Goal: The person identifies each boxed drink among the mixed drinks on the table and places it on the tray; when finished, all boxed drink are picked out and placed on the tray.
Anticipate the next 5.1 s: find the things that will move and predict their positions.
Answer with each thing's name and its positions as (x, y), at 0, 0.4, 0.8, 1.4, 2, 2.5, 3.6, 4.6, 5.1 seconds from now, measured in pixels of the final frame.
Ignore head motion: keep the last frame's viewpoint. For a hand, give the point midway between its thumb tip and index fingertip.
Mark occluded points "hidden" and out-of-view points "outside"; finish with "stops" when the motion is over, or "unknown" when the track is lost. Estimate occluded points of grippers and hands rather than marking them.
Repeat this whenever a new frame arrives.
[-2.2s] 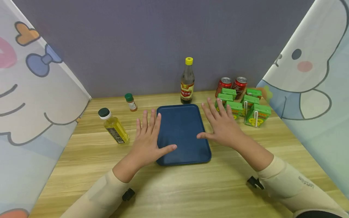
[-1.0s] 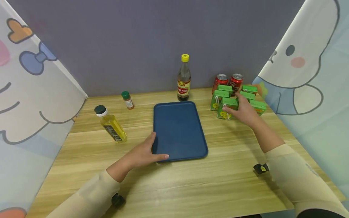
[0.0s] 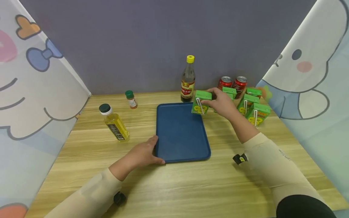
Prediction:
green drink carton: (201, 102) (178, 104) (168, 105) stops
green drink carton: (224, 102) (224, 102) (224, 102) (224, 102) (224, 102) (223, 103) (210, 97) (189, 104) (190, 104)
right hand: (204, 96) (179, 96) (168, 98) (175, 92) (223, 82) (229, 92) (213, 91) (192, 97) (218, 78)

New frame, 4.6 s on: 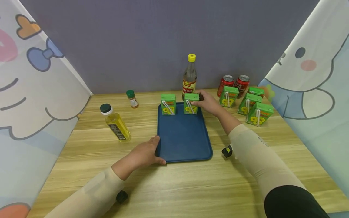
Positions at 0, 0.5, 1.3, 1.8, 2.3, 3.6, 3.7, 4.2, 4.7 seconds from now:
green drink carton: (228, 96) (228, 96) (230, 97) (225, 98) (219, 87) (170, 120) (170, 122) stops
right hand: (194, 96) (220, 77) (235, 90) (231, 92) (223, 82) (171, 115) (171, 117) (171, 119) (195, 91)

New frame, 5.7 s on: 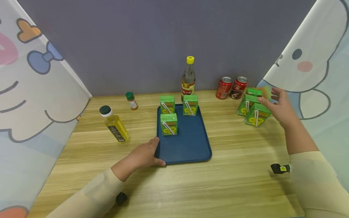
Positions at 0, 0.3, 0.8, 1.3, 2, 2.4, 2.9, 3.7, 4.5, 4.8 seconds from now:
green drink carton: (258, 115) (258, 115) (256, 116) (238, 109) (197, 116) (191, 119) stops
right hand: (271, 91) (268, 103) (262, 108) (242, 102) (197, 110) (189, 113) (203, 102) (265, 92) (256, 99) (252, 94)

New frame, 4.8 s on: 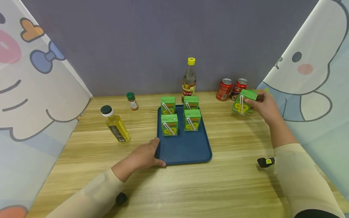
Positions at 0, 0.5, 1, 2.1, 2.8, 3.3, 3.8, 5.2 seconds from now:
green drink carton: (244, 102) (225, 99) (193, 123) (172, 144) stops
green drink carton: (254, 95) (254, 95) (254, 95) (254, 95) (254, 95) (254, 95) (254, 101) (224, 108)
right hand: (252, 96) (234, 93) (199, 119) (176, 138) (250, 81) (266, 90) (256, 94) (228, 103)

